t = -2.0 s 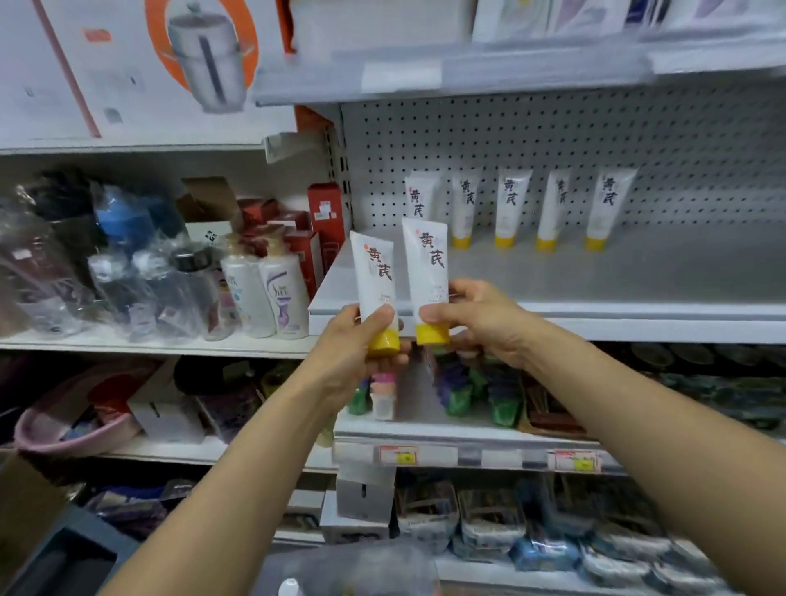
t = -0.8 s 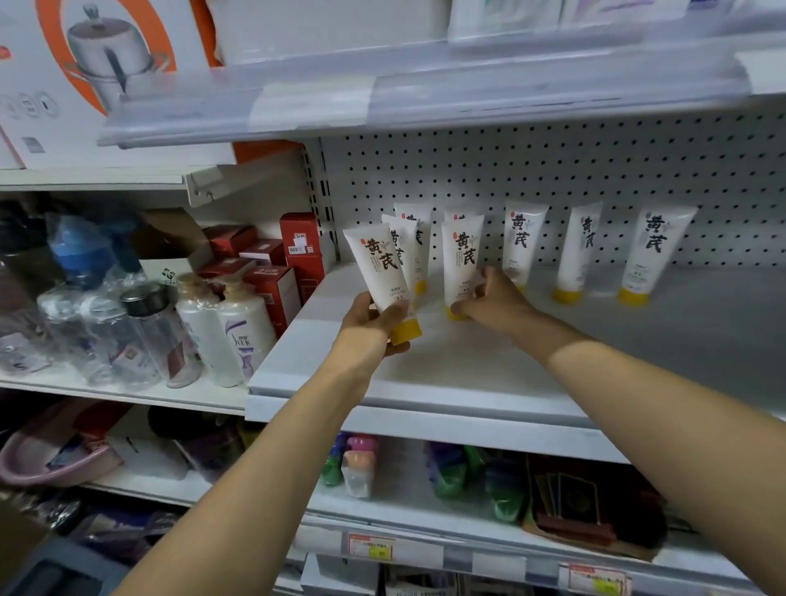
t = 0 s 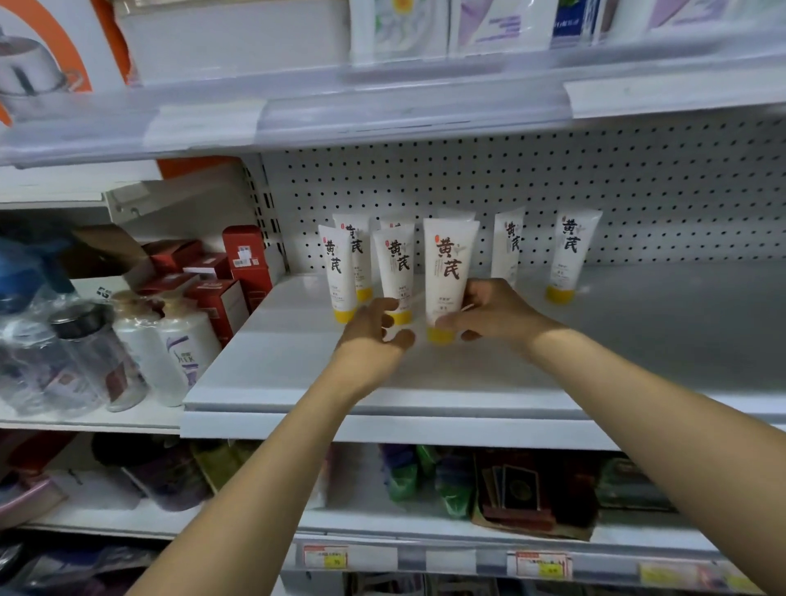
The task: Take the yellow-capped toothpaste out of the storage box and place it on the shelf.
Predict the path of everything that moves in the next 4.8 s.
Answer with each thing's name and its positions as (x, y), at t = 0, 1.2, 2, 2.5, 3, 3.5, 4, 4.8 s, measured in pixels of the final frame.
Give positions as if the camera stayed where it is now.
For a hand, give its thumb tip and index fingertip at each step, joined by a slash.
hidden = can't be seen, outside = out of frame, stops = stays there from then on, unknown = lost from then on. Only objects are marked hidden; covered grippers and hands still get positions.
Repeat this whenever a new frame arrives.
left hand: (411, 326)/(399, 299) (386, 334)/(383, 315) outside outside outside outside outside outside
right hand: (436, 323)/(434, 298) (459, 319)/(467, 307) outside outside outside outside outside outside

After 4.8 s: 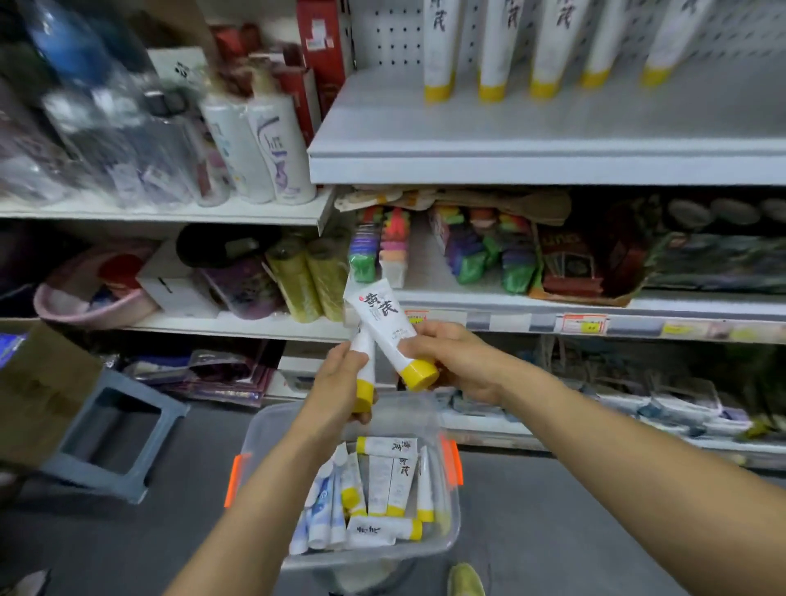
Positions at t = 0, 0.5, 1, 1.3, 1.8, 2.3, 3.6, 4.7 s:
white tube with yellow cap: (392, 332) (497, 181) (653, 20) (634, 29) (623, 32) (623, 40) stops
white tube with yellow cap: (364, 366) (422, 211) (486, 98) (521, 73) (534, 68) (592, 38) (696, 26) (696, 26)
left hand: (361, 354)/(362, 342) (450, 217)/(425, 186) (526, 74)/(504, 75) (573, 63)/(541, 43) (586, 68)/(562, 38) (646, 42)/(619, 21) (619, 78)/(606, 69) (365, 371)/(358, 361)
right hand: (395, 349)/(393, 344) (483, 215)/(485, 187) (617, 55)/(642, 28) (607, 67)/(632, 36) (609, 66)/(633, 46) (622, 71)/(633, 52) (684, 74)/(704, 58) (411, 364)/(410, 351)

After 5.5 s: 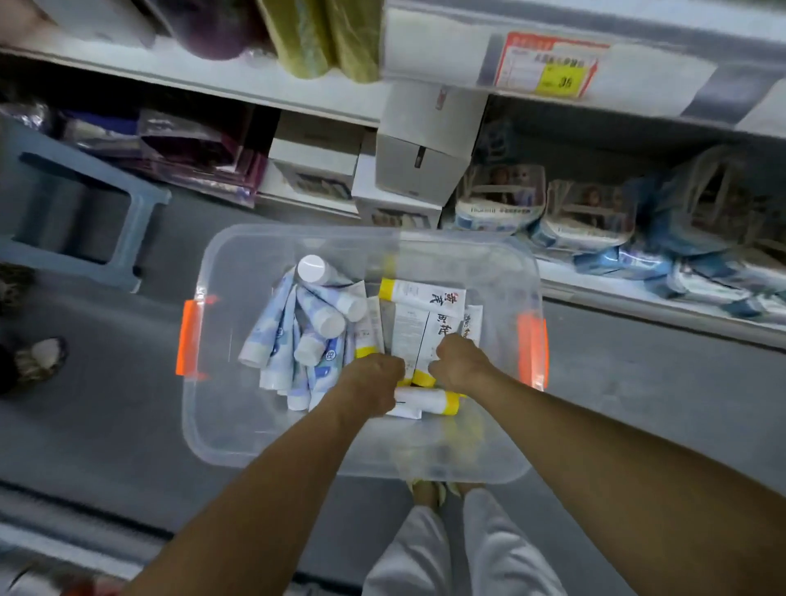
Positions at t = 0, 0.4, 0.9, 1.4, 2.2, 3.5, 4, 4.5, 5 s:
white tube with yellow cap: (436, 342) (436, 341) (433, 352) (429, 320) hidden hidden hidden hidden hidden
white tube with yellow cap: (424, 401) (415, 401) (385, 386) (323, 356) hidden hidden hidden hidden hidden
left hand: (390, 392)/(398, 366) (391, 391)/(396, 376) (384, 371)/(378, 371) (294, 258)/(309, 277) unknown
right hand: (434, 364)/(440, 366) (415, 358)/(453, 348) (431, 370)/(438, 368) (435, 310)/(425, 337) unknown

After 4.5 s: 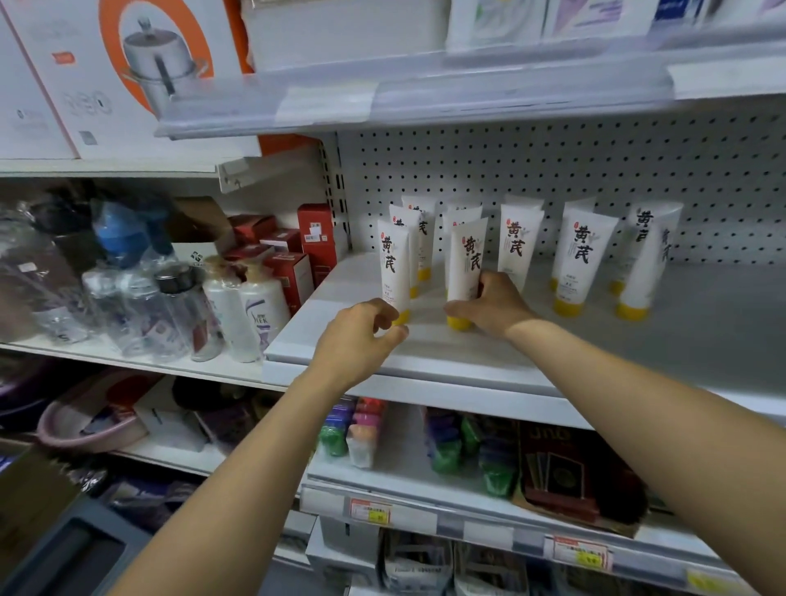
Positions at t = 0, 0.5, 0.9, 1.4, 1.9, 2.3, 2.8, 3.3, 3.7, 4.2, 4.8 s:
white tube with yellow cap: outside outside outside outside outside outside outside outside (309, 583) (464, 373) (523, 278)
white tube with yellow cap: outside outside outside outside outside outside outside outside (249, 580) (344, 397) (418, 319)
left hand: (406, 323)/(395, 314) (397, 333)/(391, 326) (354, 423)/(355, 414) outside outside outside outside outside outside/(267, 574) (365, 436)/(344, 393) (449, 341)/(410, 313)
right hand: (441, 308)/(460, 284) (446, 320)/(471, 290) (421, 400)/(426, 367) outside outside outside outside outside outside (442, 416)/(446, 384) (506, 310)/(515, 284)

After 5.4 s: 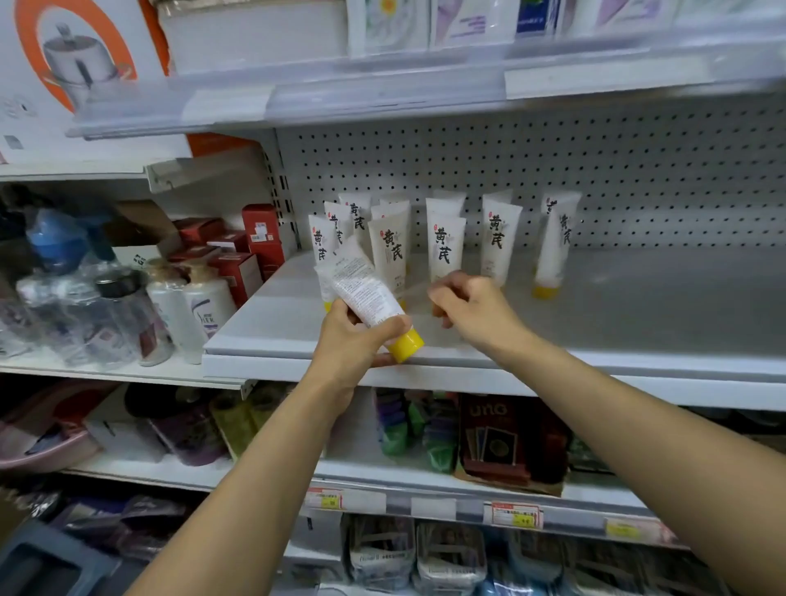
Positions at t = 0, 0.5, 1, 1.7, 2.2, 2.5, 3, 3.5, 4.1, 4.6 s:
white tube with yellow cap: (370, 299) (446, 302) (511, 264) (506, 270) stops
left hand: (408, 324)/(379, 301) (457, 344)/(449, 299) (457, 315)/(447, 286) (432, 337)/(426, 309) (320, 467)/(322, 432) outside/(247, 577) outside outside outside outside
right hand: (432, 286)/(429, 297) (458, 346)/(450, 325) (493, 308)/(514, 285) (498, 302)/(528, 288) (369, 471)/(380, 427) outside/(310, 577) outside outside outside outside

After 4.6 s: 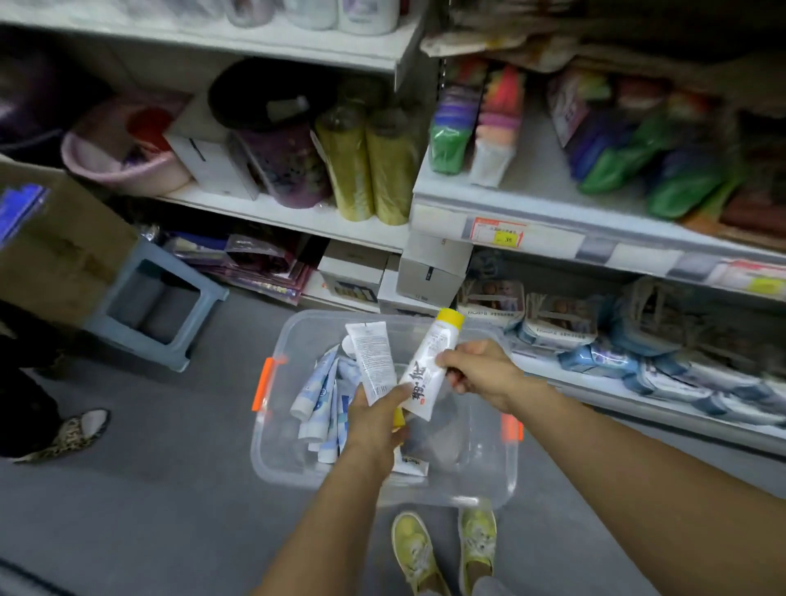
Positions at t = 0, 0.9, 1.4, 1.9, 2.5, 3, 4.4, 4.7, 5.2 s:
white tube with yellow cap: (430, 364) (744, 143) hidden outside outside outside outside outside hidden
white tube with yellow cap: (377, 369) outside outside outside outside outside outside outside hidden
left hand: (413, 391)/(399, 375) (738, 110)/outside outside outside outside unknown
right hand: (439, 364)/(441, 369) outside outside outside outside outside outside (568, 168)/(564, 126) (447, 394)/(451, 393)

